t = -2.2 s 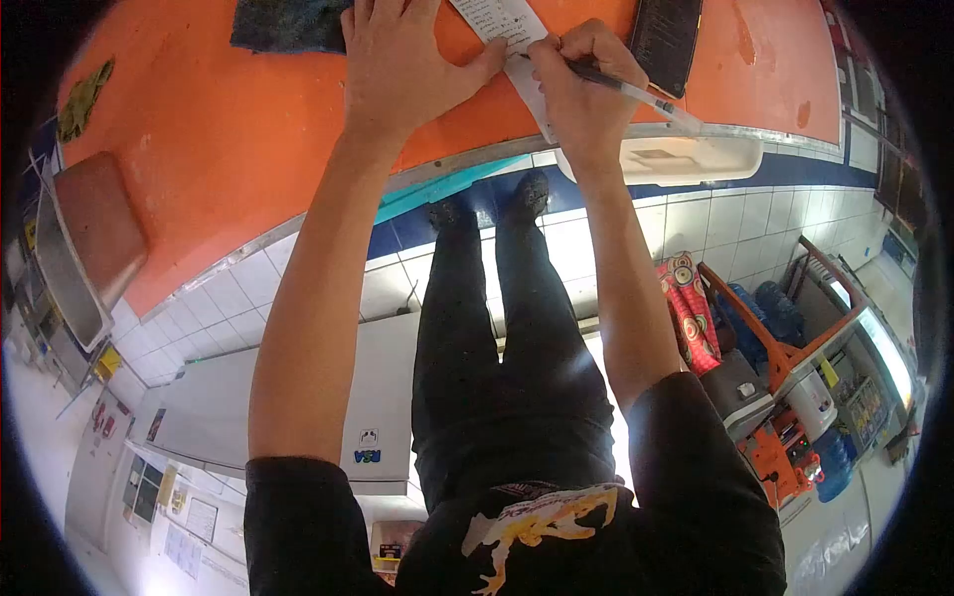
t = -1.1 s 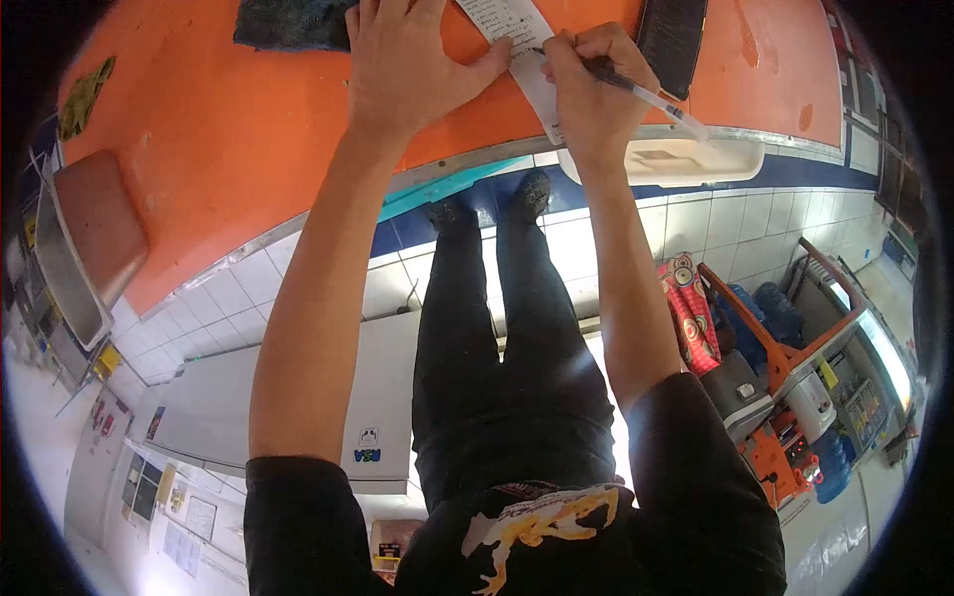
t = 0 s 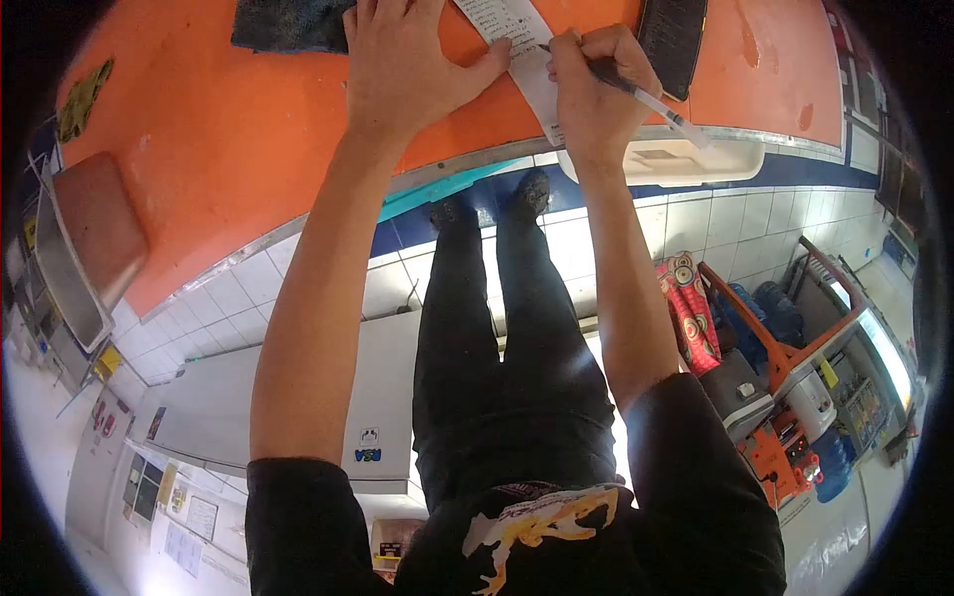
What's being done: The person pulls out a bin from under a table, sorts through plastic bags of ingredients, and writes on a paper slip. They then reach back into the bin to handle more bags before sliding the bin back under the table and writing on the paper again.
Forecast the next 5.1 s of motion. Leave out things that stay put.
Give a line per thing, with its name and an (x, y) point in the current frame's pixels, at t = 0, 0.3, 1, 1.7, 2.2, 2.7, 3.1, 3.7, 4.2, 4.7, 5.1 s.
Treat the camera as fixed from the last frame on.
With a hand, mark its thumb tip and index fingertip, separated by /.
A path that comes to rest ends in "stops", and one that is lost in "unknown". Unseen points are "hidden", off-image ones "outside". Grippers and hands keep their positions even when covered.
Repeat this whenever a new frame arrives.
ballpoint pen: (638, 94) (640, 96) (641, 94) (650, 99) (663, 286) (640, 269) (581, 230) (583, 220) (579, 222) (586, 219) (586, 219)
white paper slip: (517, 37) (517, 37) (517, 37) (517, 37) (509, 17) outside hidden hidden hidden hidden hidden
cream bag of powder: hidden hidden hidden hidden hidden (575, 75) (575, 75) (588, 64) (626, 120) stops
white bag of powder: hidden hidden hidden hidden hidden hidden (594, 24) (594, 24) (594, 24) (582, 50) (613, 121)
right hand: (562, 36)/(574, 57) (565, 36)/(577, 57) (567, 38)/(584, 58) (583, 25)/(597, 54) (638, 181)/(664, 200) (628, 239)/(634, 247) (585, 239)/(582, 245) (582, 225)/(578, 239) (578, 226)/(575, 242) (585, 223)/(583, 240) (587, 223)/(581, 238)

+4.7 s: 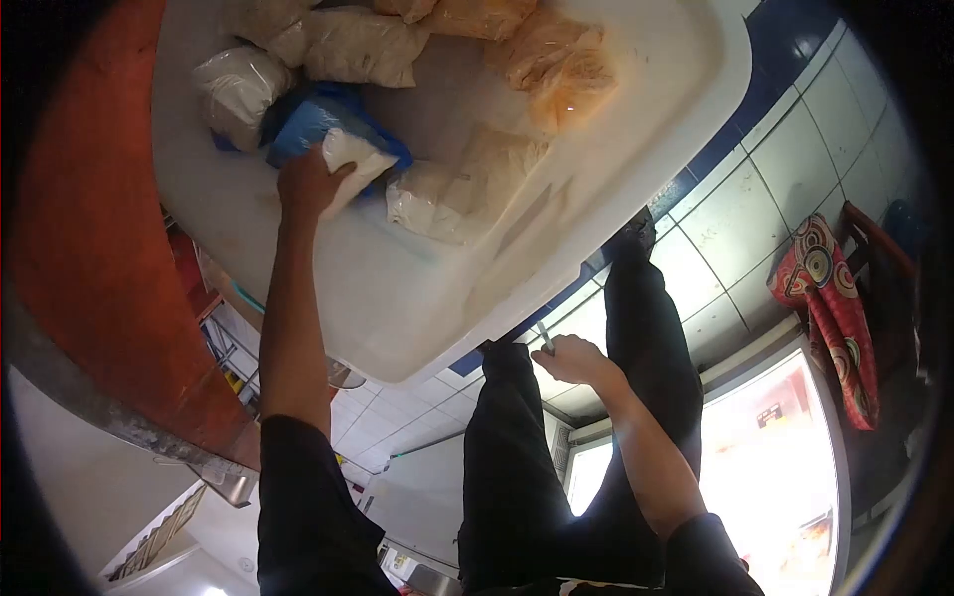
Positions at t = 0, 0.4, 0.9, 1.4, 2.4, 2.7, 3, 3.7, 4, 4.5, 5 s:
ballpoint pen: (546, 338) (545, 339) (558, 328) (563, 320) (573, 301) (612, 276) (681, 185) (744, 128) (769, 151) (749, 154) (748, 186)
white bag of powder: (352, 164) (470, 192) (463, 211) stops
large beige bag of powder: (362, 48) (362, 48) (362, 48) (387, 69) (438, 120) (461, 87) stops
blue plastic bag: (331, 131) (331, 131) (331, 131) (331, 131) (331, 131) (331, 131) (331, 131) (331, 131) (331, 131) (324, 134) outside
left hand: (353, 169)/(321, 151) (466, 148)/(442, 145) (423, 83)/(392, 63) (361, 74)/(326, 62) (416, 137)/(427, 135) (485, 162)/(437, 124) (465, 212)/(443, 214) (432, 202)/(439, 164) (416, 177)/(427, 141) (324, 122)/(312, 92) (350, 68)/(353, 38)
right hand: (537, 353)/(555, 367) (533, 355)/(552, 364) (542, 340)/(561, 352) (551, 316)/(565, 326) (553, 315)/(570, 331) (595, 278)/(608, 296) (656, 176)/(666, 206) (706, 115)/(716, 145) (731, 131)/(734, 161) (708, 135)/(712, 166) (706, 156)/(708, 183)

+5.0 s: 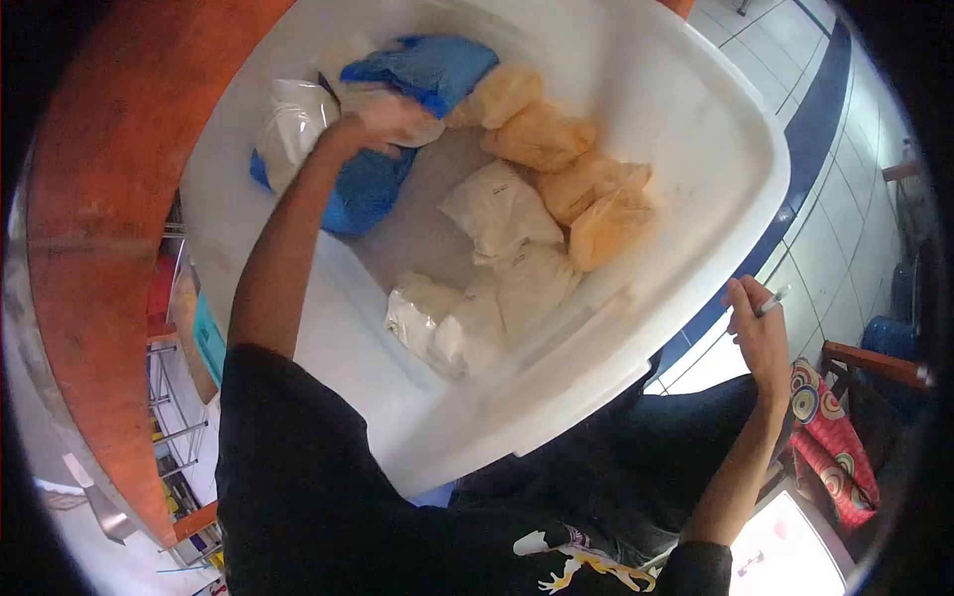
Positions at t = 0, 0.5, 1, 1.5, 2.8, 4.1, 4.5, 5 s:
ballpoint pen: (768, 304) (792, 387) (785, 333) (775, 313) (758, 366) (721, 410) hidden hidden
beige bag of powder: (402, 125) (402, 125) (402, 125) (403, 120) (463, 255) (463, 255) hidden hidden
shiny white bag of powder: (294, 130) (294, 130) (294, 130) (294, 130) (313, 133) (419, 167) hidden hidden
left hand: (413, 150)/(426, 124) (463, 314)/(429, 306) (496, 279)/(443, 245) (375, 117)/(372, 81) (295, 160)/(305, 135) (432, 135)/(425, 123) (498, 267)/(474, 239) (58, 478)/(53, 449)
right hand: (732, 282)/(730, 311) (758, 322)/(769, 348) (752, 314)/(756, 325) (740, 291)/(746, 300) (729, 339)/(732, 331) (710, 394)/(716, 379) unknown

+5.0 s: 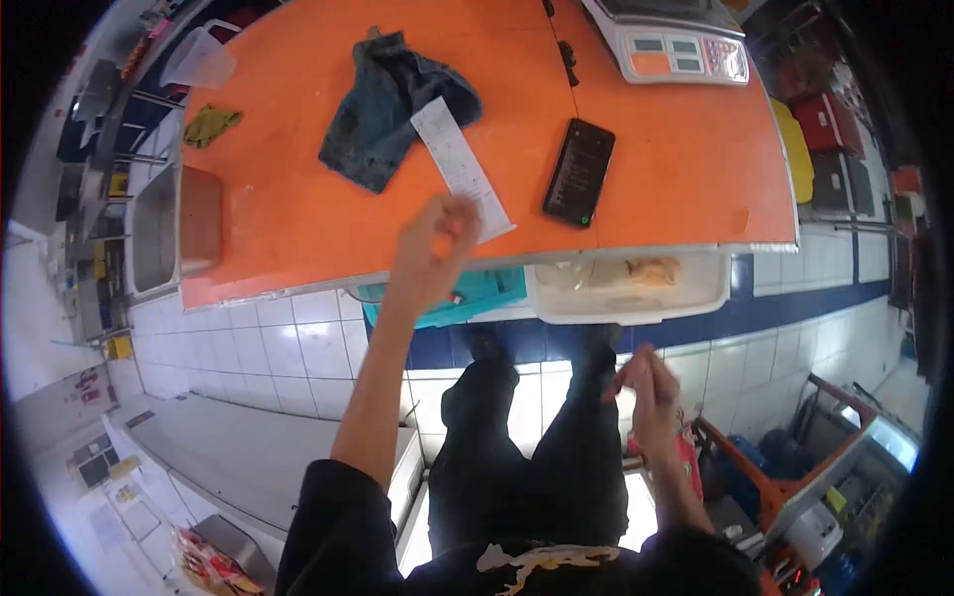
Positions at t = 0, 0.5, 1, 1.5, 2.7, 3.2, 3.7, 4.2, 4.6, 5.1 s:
ballpoint pen: (664, 323) (526, 201) (527, 220) (528, 221) (536, 221) (536, 220) (537, 220) (540, 221) stops
white paper slip: (461, 167) (449, 166) (441, 181) (441, 181) (441, 181) (441, 181) (441, 181) (441, 181) (441, 181) (464, 174)
left hand: (478, 236)/(470, 210) (479, 229)/(459, 172) (456, 199)/(456, 167) (458, 198)/(457, 167) (462, 200)/(458, 170) (451, 198)/(451, 167) (450, 198)/(451, 166) (452, 196)/(458, 172) (453, 196)/(462, 181) (480, 218)/(473, 183)
right hand: (638, 358)/(629, 382) (460, 183)/(478, 188) (475, 197)/(491, 209) (474, 199)/(490, 212) (491, 197)/(499, 210) (485, 198)/(496, 209) (489, 194)/(499, 207) (498, 190)/(507, 205) (496, 190)/(507, 205) (491, 181)/(506, 201)

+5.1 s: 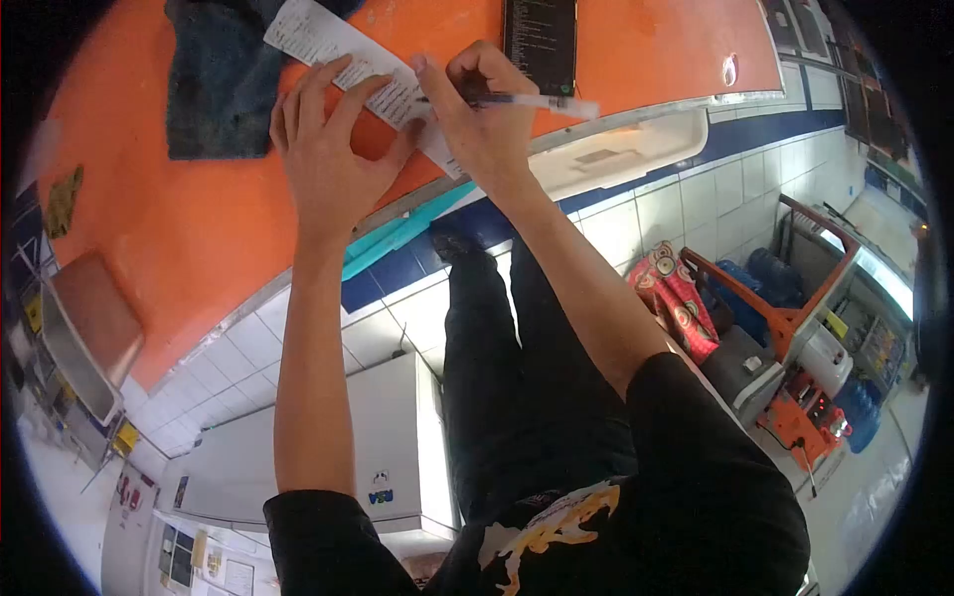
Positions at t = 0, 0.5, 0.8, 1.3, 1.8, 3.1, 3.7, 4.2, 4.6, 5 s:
ballpoint pen: (519, 101) (526, 86) (519, 83) (516, 84) (521, 84) (629, 298) (637, 260) (627, 261) (627, 260) (620, 256)
white paper slip: (373, 77) (404, 110) (402, 114) (403, 93) (403, 93) (403, 93) hidden hidden hidden hidden
small glossy white bag: hidden hidden hidden hidden hidden (491, 116) (491, 116) (513, 113) (519, 96) (559, 103)
left hand: (414, 127)/(388, 84) (407, 132)/(380, 87) (406, 133)/(377, 88) (405, 133)/(376, 89) (405, 132)/(377, 87) (494, 230)/(480, 206) (530, 129)/(505, 91) (510, 116)/(499, 90) (478, 98)/(483, 72) (498, 136)/(496, 78)
right hand: (418, 72)/(449, 93) (424, 74)/(467, 86) (425, 85)/(460, 90) (424, 83)/(460, 91) (427, 78)/(461, 89) (607, 275)/(609, 281) (616, 241)/(617, 247) (608, 243)/(608, 251) (606, 242)/(607, 250) (598, 239)/(598, 247)

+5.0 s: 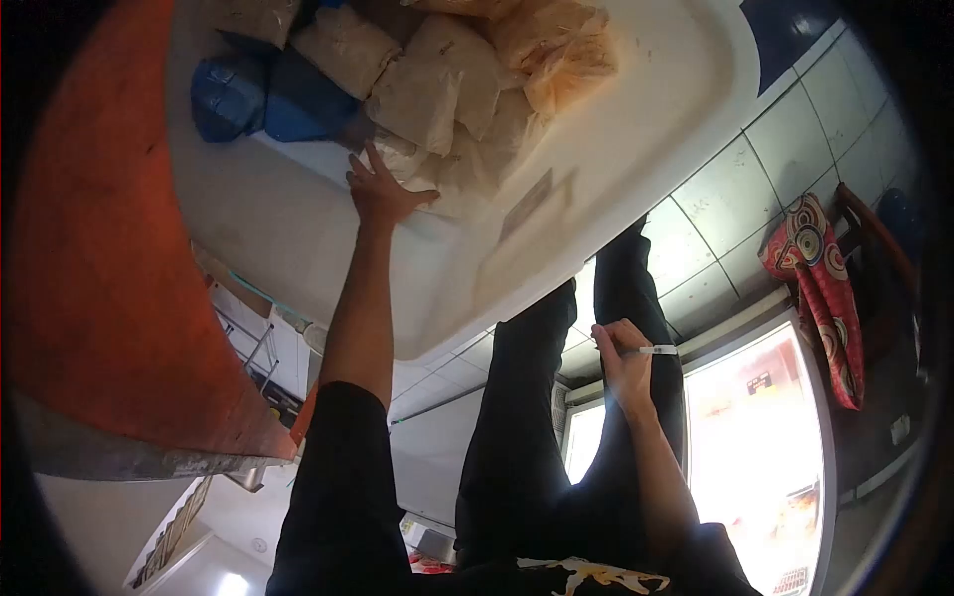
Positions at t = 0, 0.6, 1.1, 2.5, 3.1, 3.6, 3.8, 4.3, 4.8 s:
ballpoint pen: (644, 350) (643, 349) (653, 347) (670, 344) (694, 325) (675, 333) (671, 333) (670, 328) (667, 324)
white bag of powder: (467, 173) (467, 173) (467, 173) (467, 173) (467, 173) (418, 211) (451, 223) (443, 215) (458, 221)
left hand: (430, 198)/(367, 141) (432, 200)/(397, 140) (440, 188)/(396, 146) (516, 161)/(449, 88) (437, 171)/(371, 137) (415, 220)/(404, 232) (437, 268)/(410, 221) (470, 170)/(463, 183) (449, 170)/(408, 156)
right hand: (597, 330)/(602, 340) (596, 329)/(600, 339) (605, 327)/(608, 338) (626, 325)/(627, 340) (649, 302)/(645, 318) (632, 310)/(626, 323) (626, 310)/(621, 324) (622, 303)/(617, 317) (621, 299)/(616, 312)

